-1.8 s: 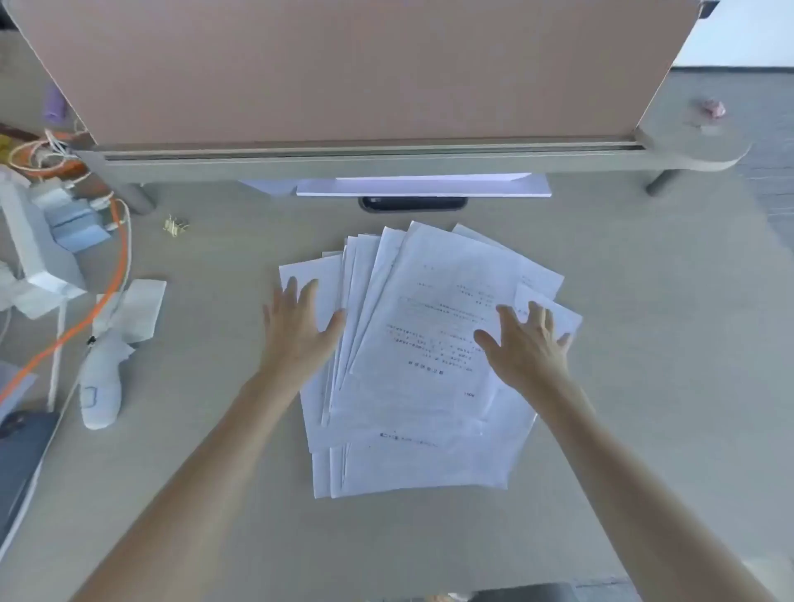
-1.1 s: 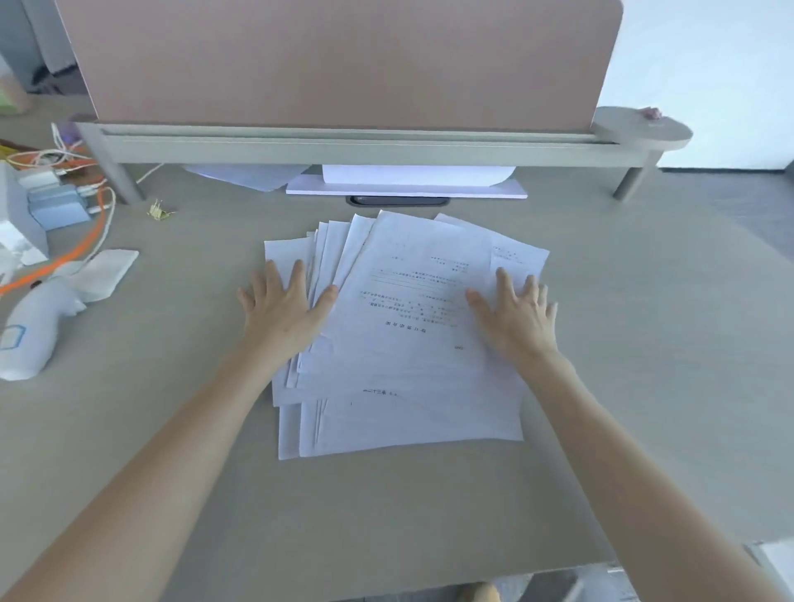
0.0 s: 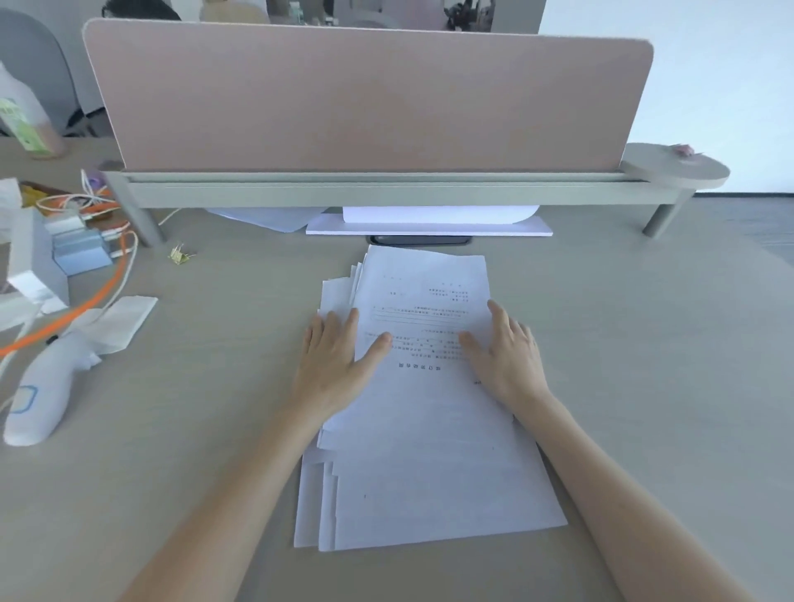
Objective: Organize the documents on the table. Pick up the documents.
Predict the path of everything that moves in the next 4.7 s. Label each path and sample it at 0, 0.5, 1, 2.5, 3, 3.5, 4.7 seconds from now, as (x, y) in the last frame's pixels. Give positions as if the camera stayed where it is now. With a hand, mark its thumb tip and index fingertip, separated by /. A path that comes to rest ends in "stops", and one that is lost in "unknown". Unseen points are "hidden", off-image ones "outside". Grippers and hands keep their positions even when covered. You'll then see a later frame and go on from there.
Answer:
stack of white printed documents: (419, 391) (416, 399) (414, 400) (401, 251) (391, 230) (392, 279) (397, 263)
left hand: (383, 334)/(354, 314) (353, 343)/(335, 366) (306, 367)/(319, 351) (336, 262)/(340, 258) (328, 226)/(325, 223) (333, 243)/(332, 237) (360, 265)/(351, 250)
right hand: (465, 331)/(492, 301) (479, 342)/(486, 330) (484, 347)/(486, 351) (477, 267)/(471, 250) (480, 226)/(477, 192) (497, 164)/(566, 54) (461, 243)/(474, 233)

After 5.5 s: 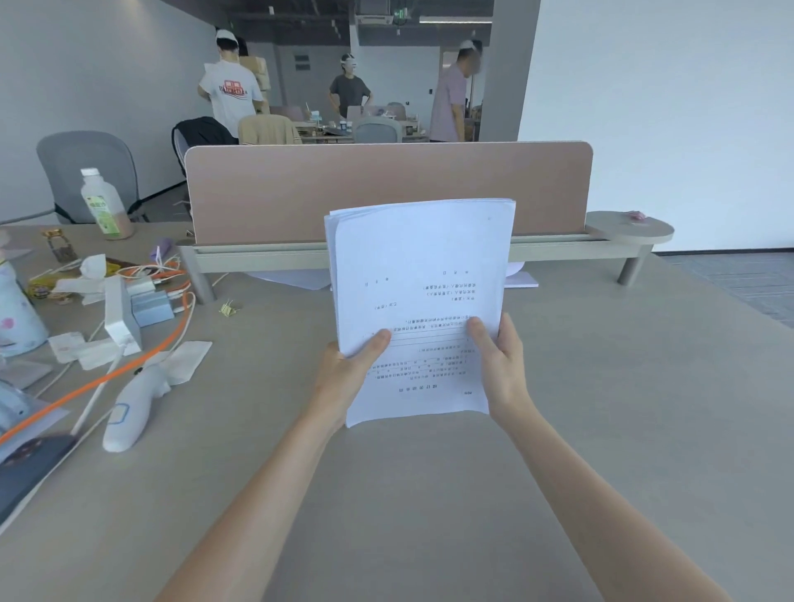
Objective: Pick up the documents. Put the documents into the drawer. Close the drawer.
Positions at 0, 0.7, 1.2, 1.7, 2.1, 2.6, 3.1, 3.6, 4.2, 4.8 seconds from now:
stack of white printed documents: (419, 310) (426, 311) (533, 390) outside hidden hidden outside outside outside outside
left hand: (390, 332)/(389, 330) (400, 322)/(398, 327) (466, 375)/(457, 373) (675, 473)/(636, 456) outside outside outside outside outside outside
right hand: (473, 318)/(469, 323) (474, 322)/(474, 334) (567, 392)/(563, 396) outside outside outside outside outside outside outside

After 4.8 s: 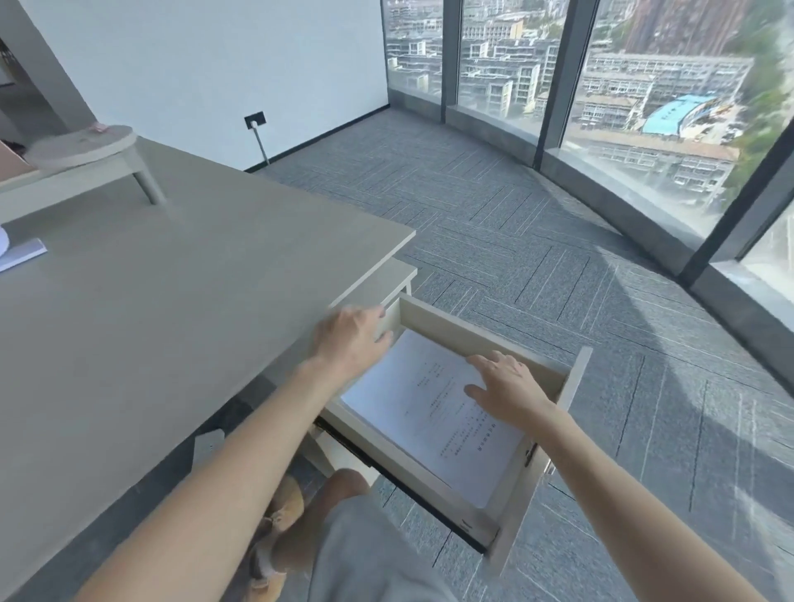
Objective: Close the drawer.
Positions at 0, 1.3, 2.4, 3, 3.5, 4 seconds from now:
grey cabinet drawer: (449, 420) (415, 399) (371, 367) (360, 358) (358, 350) (356, 347)
left hand: (385, 327)/(378, 314) (337, 324)/(340, 270) (334, 321)/(340, 269) (342, 311)/(340, 269) stops
right hand: (467, 386)/(470, 356) (486, 415)/(512, 357) (376, 374)/(422, 319) (350, 361)/(398, 308) (343, 356)/(387, 302) (341, 354)/(388, 301)

